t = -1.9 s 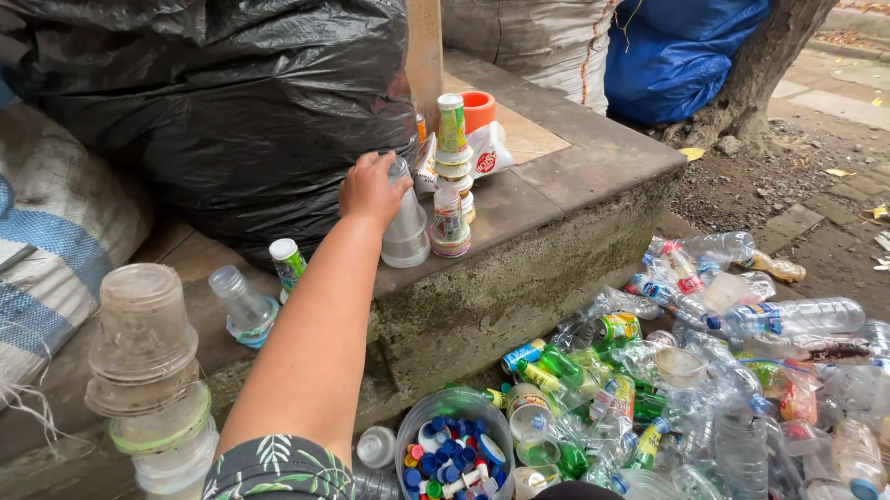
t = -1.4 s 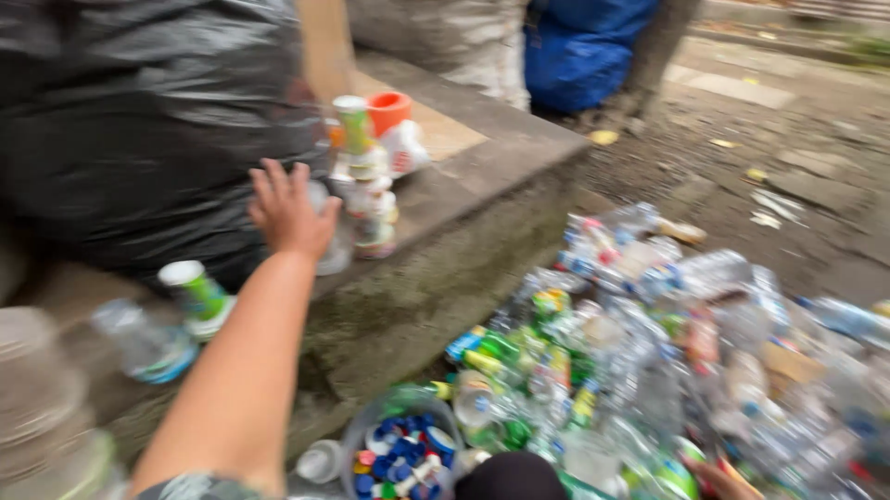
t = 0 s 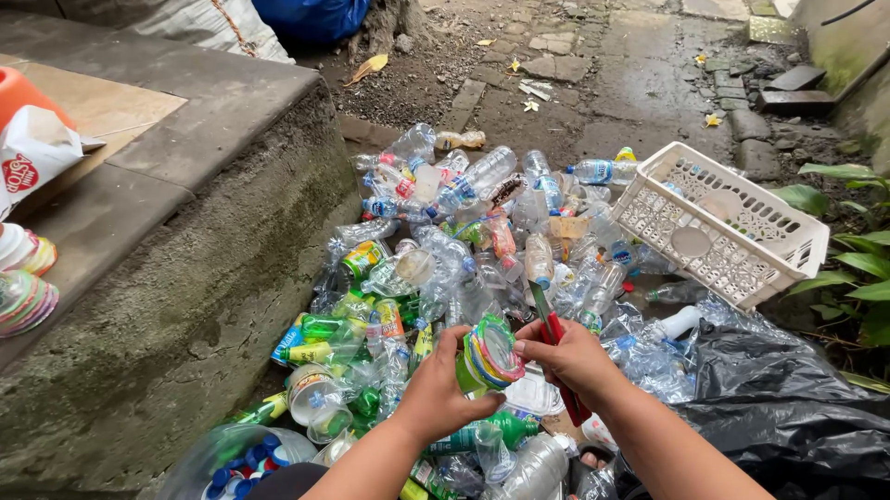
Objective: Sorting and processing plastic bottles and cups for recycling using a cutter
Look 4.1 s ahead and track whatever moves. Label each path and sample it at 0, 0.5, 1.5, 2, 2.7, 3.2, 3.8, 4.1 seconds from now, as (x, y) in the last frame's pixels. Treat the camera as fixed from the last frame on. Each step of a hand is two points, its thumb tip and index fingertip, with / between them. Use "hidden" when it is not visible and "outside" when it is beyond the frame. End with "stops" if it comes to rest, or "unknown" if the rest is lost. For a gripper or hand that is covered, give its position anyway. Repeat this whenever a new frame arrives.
red utility cutter: (558, 350) (556, 346) (553, 343) (544, 381) (531, 372) (529, 371) (525, 393) (523, 388)
nested plastic cups with green label: (485, 357) (483, 362) (492, 378) (471, 357) (469, 363) (454, 377) (441, 406) (443, 410)
left hand: (498, 403)/(470, 330) (499, 402)/(475, 331) (491, 409)/(491, 346) (490, 399)/(470, 329) (487, 400)/(469, 340) (456, 367)/(464, 337) (413, 334)/(482, 355) (419, 325)/(489, 366)
right hand: (521, 350)/(522, 344) (521, 346)/(522, 342) (519, 354)/(526, 354) (530, 346)/(504, 335) (517, 378)/(498, 349) (510, 375)/(492, 346) (521, 392)/(484, 343) (526, 395)/(491, 367)

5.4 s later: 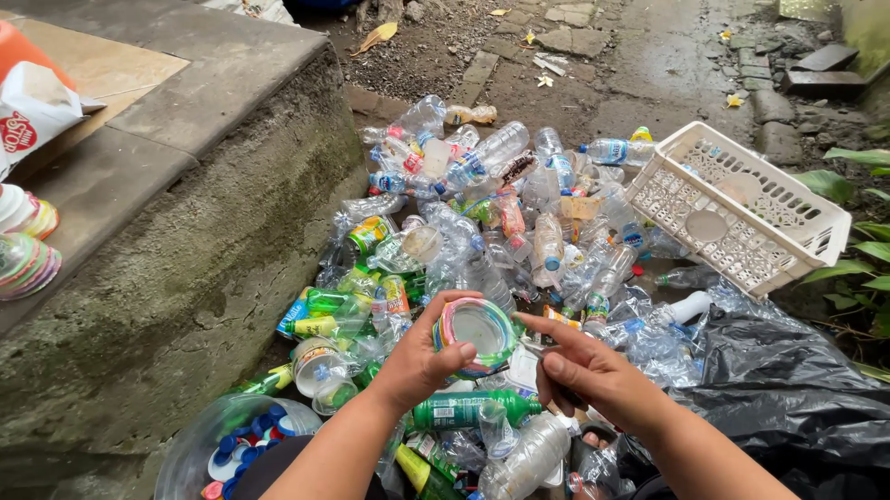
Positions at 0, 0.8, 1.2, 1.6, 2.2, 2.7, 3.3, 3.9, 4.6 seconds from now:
red utility cutter: (559, 378) (559, 375) (575, 355) (577, 361) (564, 380) (555, 387) (555, 389) (550, 402) (540, 408)
nested plastic cups with green label: (474, 337) (485, 339) (470, 349) (478, 325) (487, 327) (501, 320) (503, 326) (510, 432) (497, 449)
left hand: (469, 351)/(480, 298) (480, 355)/(479, 302) (442, 308)/(473, 296) (478, 339)/(461, 286) (509, 375)/(465, 292) (512, 368)/(482, 303) (511, 366)/(474, 316) (463, 411)/(484, 367) (453, 417)/(491, 385)
right hand: (549, 357)/(517, 322) (548, 343)/(523, 318) (570, 335)/(538, 314) (566, 340)/(544, 321) (551, 340)/(522, 320) (535, 353)/(507, 336) (540, 347)/(512, 331) (546, 413)/(503, 361) (541, 424)/(501, 400)

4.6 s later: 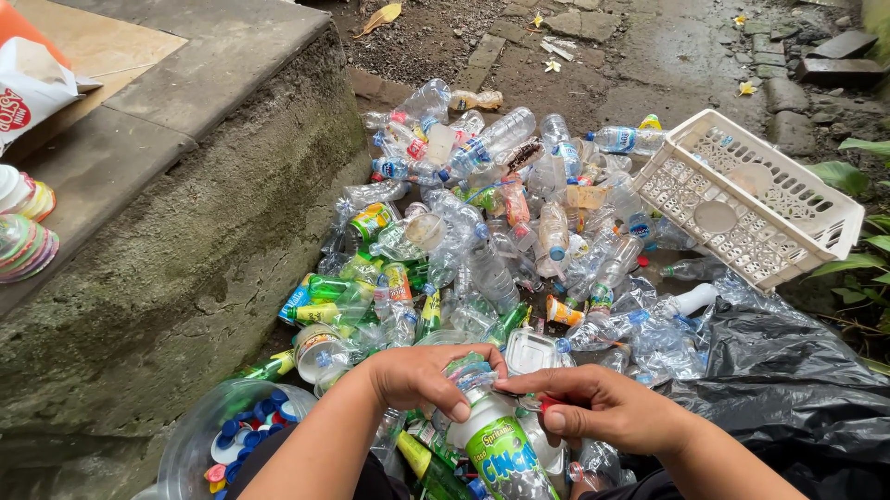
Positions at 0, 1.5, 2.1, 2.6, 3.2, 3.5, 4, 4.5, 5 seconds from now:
red utility cutter: (545, 404) (538, 369) (535, 358) (534, 353) (550, 350) (564, 332) (606, 339) (575, 341) (573, 338)
nested plastic cups with green label: (501, 444) (502, 343) (495, 339) (493, 345) (497, 344) (516, 359) (502, 304) (503, 323) (507, 340)
left hand: (456, 411)/(495, 379) (485, 377)/(476, 314) (495, 365)/(486, 311) (486, 372)/(485, 314) (485, 375)/(486, 312) (489, 391)/(495, 333) (473, 322)/(456, 284) (504, 356)/(474, 293) (515, 366)/(498, 305)
right hand: (547, 421)/(505, 395) (535, 375)/(513, 321) (531, 358)/(512, 320) (529, 360)/(508, 326) (531, 353)/(511, 324) (556, 325)/(536, 297) (597, 306)/(583, 297) (551, 340)/(541, 323) (542, 348)/(544, 346)

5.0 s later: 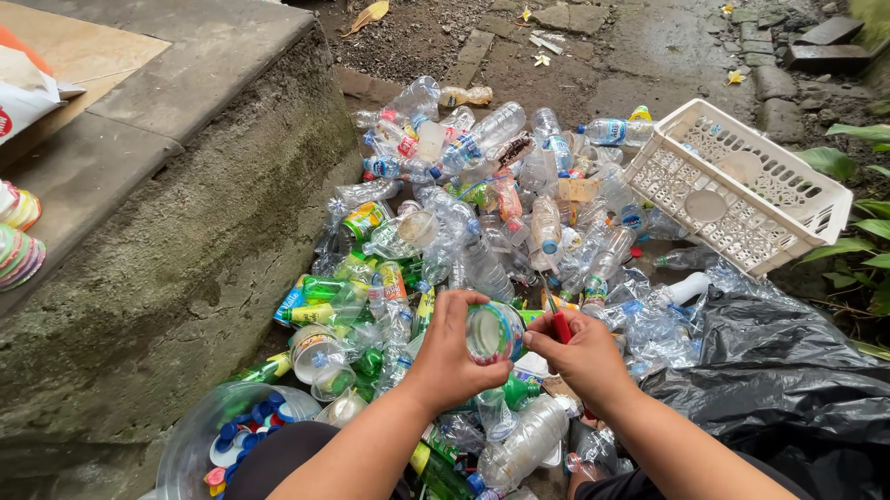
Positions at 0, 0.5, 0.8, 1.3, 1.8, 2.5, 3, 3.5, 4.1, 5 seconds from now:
red utility cutter: (562, 329) (579, 334) (572, 340) (593, 323) (590, 327) (638, 304) (637, 305) (594, 322) (616, 316) (573, 312)
nested plastic cups with green label: (496, 333) (498, 317) (497, 326) (504, 306) (506, 309) (543, 263) (539, 274) (506, 305) (525, 286) (496, 306)
left hand: (504, 359)/(485, 299) (507, 349)/(476, 280) (519, 357)/(491, 288) (469, 296)/(450, 271) (470, 295)/(459, 281) (419, 272)/(422, 269) (431, 274)/(435, 281) (479, 300)/(458, 290) (439, 268)/(438, 271) (461, 327)/(443, 290)
right hand: (531, 340)/(533, 338) (535, 329)/(545, 323) (530, 329)/(536, 319) (547, 324)/(551, 303) (549, 314)/(549, 303) (611, 275)/(604, 263) (607, 275)/(598, 261) (554, 311)/(554, 294) (580, 294)/(575, 282) (540, 309)/(541, 314)

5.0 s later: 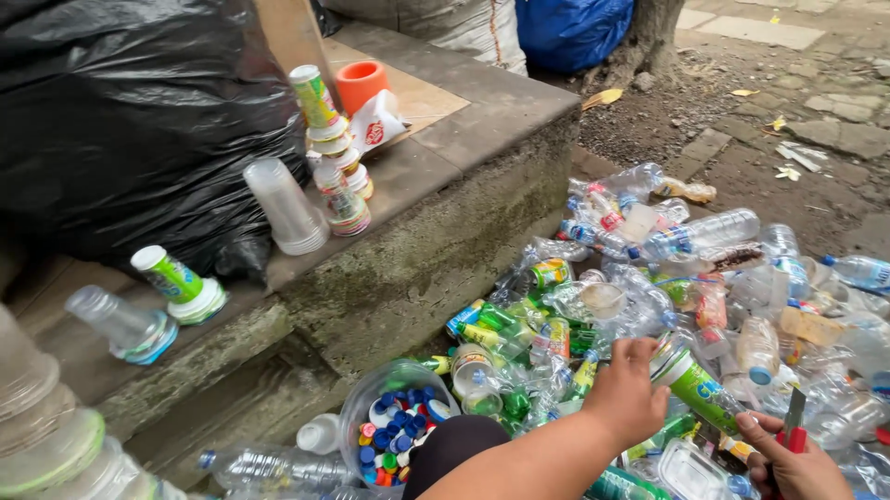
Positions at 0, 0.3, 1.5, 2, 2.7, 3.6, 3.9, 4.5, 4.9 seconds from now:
red utility cutter: (791, 436) (748, 407) (707, 391) (715, 394) (700, 394) (714, 423) (744, 434) (781, 428) (802, 430)
nested plastic cups with green label: (697, 387) (667, 356) (457, 310) (167, 238) (200, 245) (188, 236) (188, 239) hidden hidden
left hand: (662, 389)/(654, 346) (628, 360)/(631, 304) (467, 328)/(428, 294) (215, 241)/(144, 246) (239, 259)/(189, 271) (197, 245)/(147, 231) (242, 253)/(191, 234) (725, 447)/(718, 437) (753, 408)/(749, 400)
right hand: (746, 414)/(741, 422) (710, 388)/(701, 396) (671, 389)/(661, 384) (679, 395)/(674, 397) (669, 393)/(662, 397) (677, 388)/(670, 397) (709, 393)/(697, 398) (777, 374)/(748, 355) (807, 381)/(767, 359)

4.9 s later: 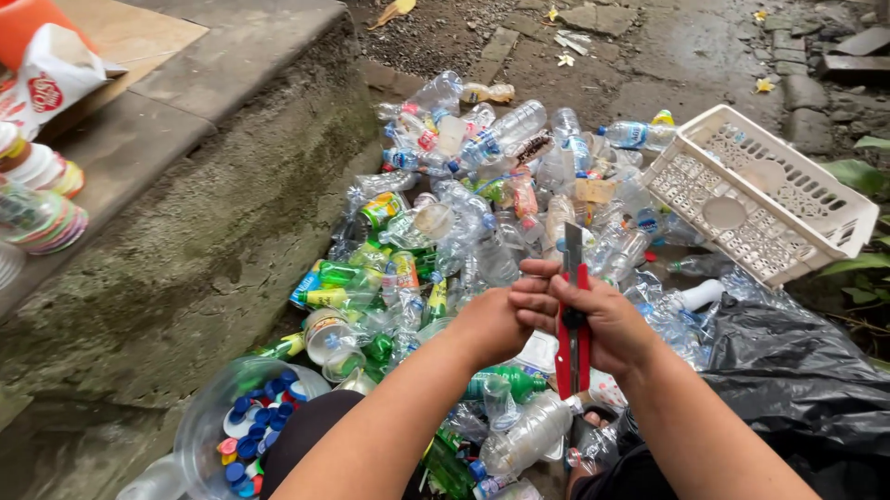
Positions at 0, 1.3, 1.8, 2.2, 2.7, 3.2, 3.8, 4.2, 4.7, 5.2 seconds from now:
red utility cutter: (573, 314) (701, 302) (730, 305) (708, 308) (630, 320) (585, 314) (587, 309) (585, 312) (555, 332) (545, 340)
clear plastic cup with blue lid: hidden (472, 310) (468, 306) (505, 296) (526, 333) (525, 317) (523, 317) (518, 316) (492, 282) (488, 282)
left hand: (537, 308)/(537, 299) (482, 337)/(471, 327) (474, 322)/(470, 319) (498, 291)/(494, 297) (499, 300)/(509, 305) (527, 330)/(508, 301) (517, 333)/(516, 293) (525, 346)/(521, 279) (500, 291)/(487, 255) (496, 288)/(482, 271)
right hand: (567, 270)/(539, 258) (690, 266)/(681, 263) (723, 271)/(716, 265) (694, 274)/(689, 270) (589, 322)/(574, 289) (541, 314)/(540, 292) (549, 301)/(543, 290) (538, 323)/(543, 281) (512, 322)/(518, 307) (508, 313)/(507, 315)

